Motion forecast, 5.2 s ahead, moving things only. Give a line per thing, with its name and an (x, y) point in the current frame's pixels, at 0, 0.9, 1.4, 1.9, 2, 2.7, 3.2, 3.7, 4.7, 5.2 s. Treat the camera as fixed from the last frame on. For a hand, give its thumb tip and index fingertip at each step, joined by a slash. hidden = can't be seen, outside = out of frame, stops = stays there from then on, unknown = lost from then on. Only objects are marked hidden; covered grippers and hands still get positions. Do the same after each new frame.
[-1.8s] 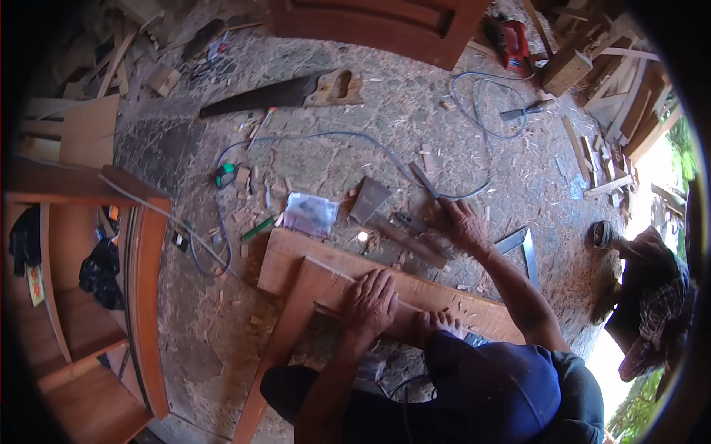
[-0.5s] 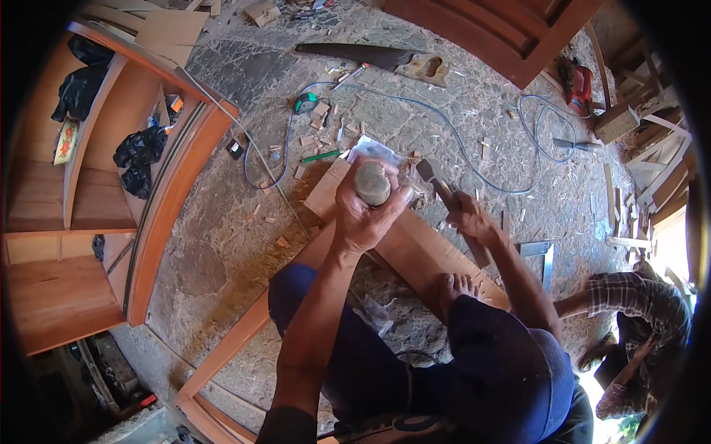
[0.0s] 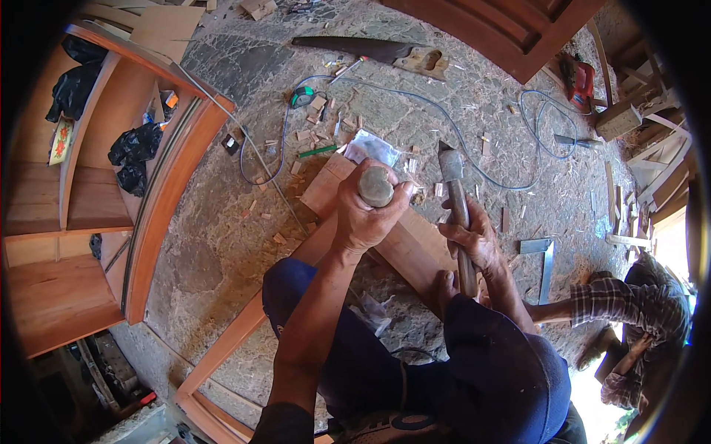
hatchet with wooden handle: (457, 198) (454, 208) (456, 212) (462, 212) (450, 208) (433, 202) (393, 196) (381, 204) (444, 205) (393, 157)
chisel with round wooden handle: (375, 189) (393, 188) (392, 189) (385, 197) (372, 190) (387, 194) hidden hidden (337, 201) (327, 220)
left hand: (408, 185)/(393, 183) (416, 190)/(402, 187) (412, 191)/(399, 186) (410, 196)/(395, 191) (403, 188)/(388, 185) (409, 198)/(398, 187) (398, 195)/(388, 178) (387, 201)/(380, 167) (373, 209)/(357, 190) (359, 221)/(339, 196)
right hand: (440, 228)/(445, 207) (438, 248)/(443, 221) (440, 251)/(445, 225) (445, 241)/(456, 203) (444, 242)/(452, 200) (436, 241)/(439, 194) (446, 224)/(424, 185) (434, 224)/(410, 193) (427, 224)/(448, 211) (390, 173)/(401, 163)

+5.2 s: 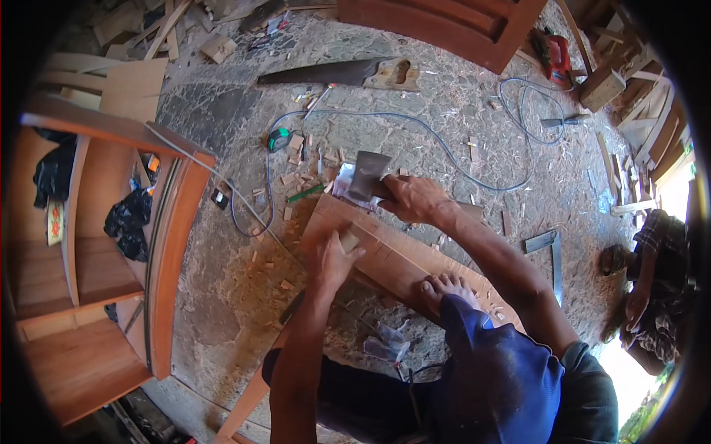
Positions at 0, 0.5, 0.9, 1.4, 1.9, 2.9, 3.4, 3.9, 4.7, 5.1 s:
hatchet with wooden handle: (383, 186) (358, 186) (411, 196) (437, 204) (434, 207) (417, 236) (464, 207) (505, 146) (466, 165) (471, 189)
chisel with round wooden handle: (331, 260) (324, 292) (322, 267) (380, 239) (378, 240) (359, 238) (387, 203) (401, 193) (417, 180) (361, 225)
left hand: (362, 255)/(338, 233) (349, 282)/(329, 252) (361, 234)/(340, 235) (412, 229)/(396, 233) (409, 229)/(394, 234) (404, 235)/(382, 213) (418, 199)/(404, 203) (426, 187)/(410, 178) (446, 186)/(429, 174) (394, 216)/(382, 216)
right hand: (383, 204)/(393, 191) (361, 202)/(370, 191) (399, 208)/(403, 195) (420, 215)/(423, 198) (417, 222)/(421, 205) (447, 265)/(429, 231) (458, 234)/(460, 209) (482, 183)/(485, 151) (476, 196)/(474, 171) (463, 218)/(466, 200)

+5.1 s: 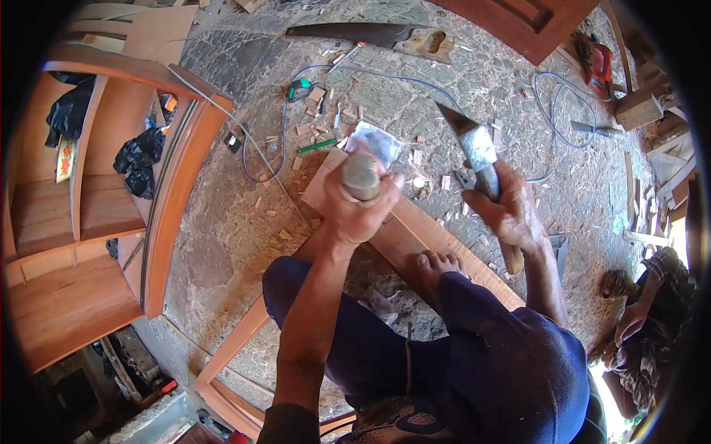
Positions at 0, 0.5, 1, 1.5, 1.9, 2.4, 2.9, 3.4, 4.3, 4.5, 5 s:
hatchet with wooden handle: (483, 166) (466, 184) (465, 185) (366, 209) (411, 198) (415, 193) (442, 184) (486, 184) (492, 180) (521, 144) (546, 103)
chisel with round wooden handle: (361, 180) (368, 190) (376, 189) (360, 191) (349, 192) (368, 208) (315, 177) (435, 133) (443, 140) (438, 140) (447, 142)
left hand: (397, 176)/(385, 174) (403, 184)/(388, 186) (407, 185)/(391, 187) (401, 213)/(386, 201) (379, 194)/(368, 189) (400, 206)/(388, 196) (325, 148)/(320, 146) (463, 130)/(451, 122) (468, 137)/(457, 125) (464, 135)/(453, 125) (472, 139)/(459, 127)
right hand: (470, 195)/(477, 177) (450, 216)/(457, 193) (450, 217)/(455, 193) (449, 232)/(418, 197) (428, 231)/(419, 196) (446, 237)/(433, 180) (445, 212)/(447, 188) (470, 201)/(476, 189) (478, 192)/(483, 181) (502, 155)/(508, 144) (521, 115)/(524, 103)

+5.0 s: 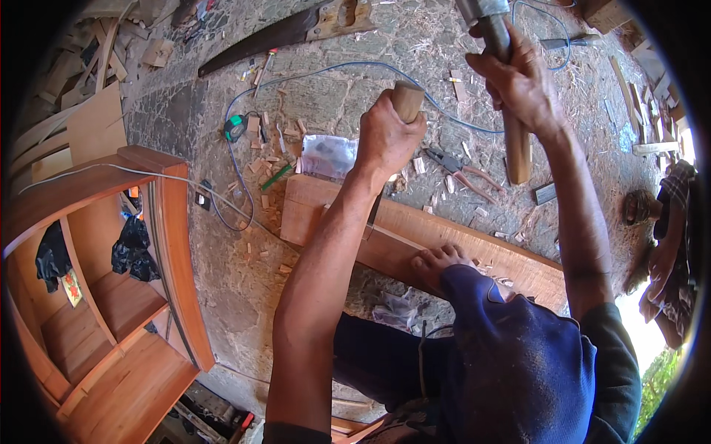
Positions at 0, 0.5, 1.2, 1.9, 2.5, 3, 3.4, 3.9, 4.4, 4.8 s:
hatchet with wooden handle: (497, 42) (454, 96) (448, 100) (484, 118) (474, 138) (474, 141) (469, 144) (502, 106) (516, 48) (529, 45)
chisel with round wooden handle: (397, 131) (402, 130) (400, 129) (382, 157) (348, 139) (378, 142) (395, 146) (404, 145) (405, 138) (410, 137)
left hand: (423, 116)/(404, 106) (430, 117)/(410, 109) (425, 117)/(406, 111) (401, 178)/(392, 164) (388, 137)/(370, 127) (411, 130)/(397, 132) (423, 139)/(408, 125) (427, 140)/(412, 128) (429, 131)/(414, 121) (432, 133)/(418, 123)
right hand: (470, 71)/(469, 53) (471, 110)/(461, 97) (470, 108)/(459, 95) (469, 145)/(465, 121) (460, 164)/(458, 142) (461, 165)/(459, 142) (457, 171)/(455, 147) (481, 132)/(480, 103) (485, 72)/(487, 54) (498, 66)/(497, 55)

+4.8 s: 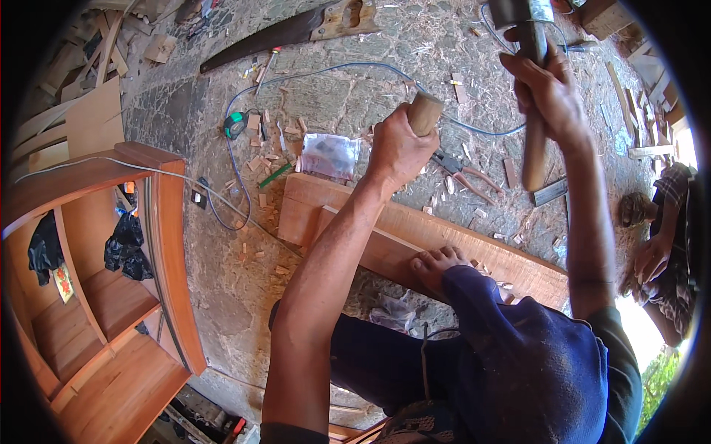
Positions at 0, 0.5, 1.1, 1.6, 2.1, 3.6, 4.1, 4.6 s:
hatchet with wooden handle: (532, 47) (459, 116) (474, 140) (474, 151) (476, 158) (473, 140) (484, 73) (451, 114)
chisel with round wooden handle: (413, 135) (411, 139) (400, 169) (347, 240) (382, 145) (397, 144) (390, 139) (400, 143)
left hand: (436, 132)/(421, 122) (439, 133)/(421, 130) (416, 181)/(406, 168) (364, 235)/(368, 230) (416, 136)/(402, 132) (422, 136)/(407, 125) (419, 132)/(401, 122) (425, 139)/(406, 127)
right hand: (502, 66)/(501, 57) (476, 130)/(472, 112) (463, 167)/(460, 144) (463, 176)/(462, 154) (460, 179)/(458, 157) (456, 163)/(456, 142) (461, 106)/(461, 83) (462, 133)/(454, 108)

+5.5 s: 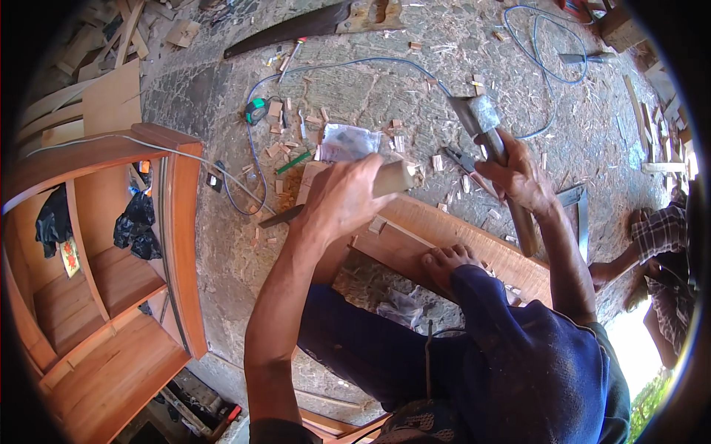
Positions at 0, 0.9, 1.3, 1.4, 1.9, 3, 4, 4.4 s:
hatchet with wooden handle: (492, 144) (449, 195) (449, 198) (448, 199) (357, 239) (343, 234) (361, 227) (360, 225)
chisel with round wooden handle: (353, 191) (326, 228) (327, 226) (329, 227) (341, 224) (305, 233) (327, 237) (332, 237)
left hand: (392, 191)/(378, 170) (362, 213)/(342, 220) (361, 211)/(343, 216) (362, 211)/(345, 217) (367, 213)/(348, 203) (353, 225)/(342, 220) (357, 223)/(346, 215) (359, 223)/(346, 212)
right hand: (477, 167)/(477, 147) (435, 228)/(433, 197) (435, 231)/(430, 196) (434, 233)/(429, 197) (404, 277)/(359, 217) (391, 265)/(367, 232) (399, 258)/(381, 221) (398, 258)/(384, 221)

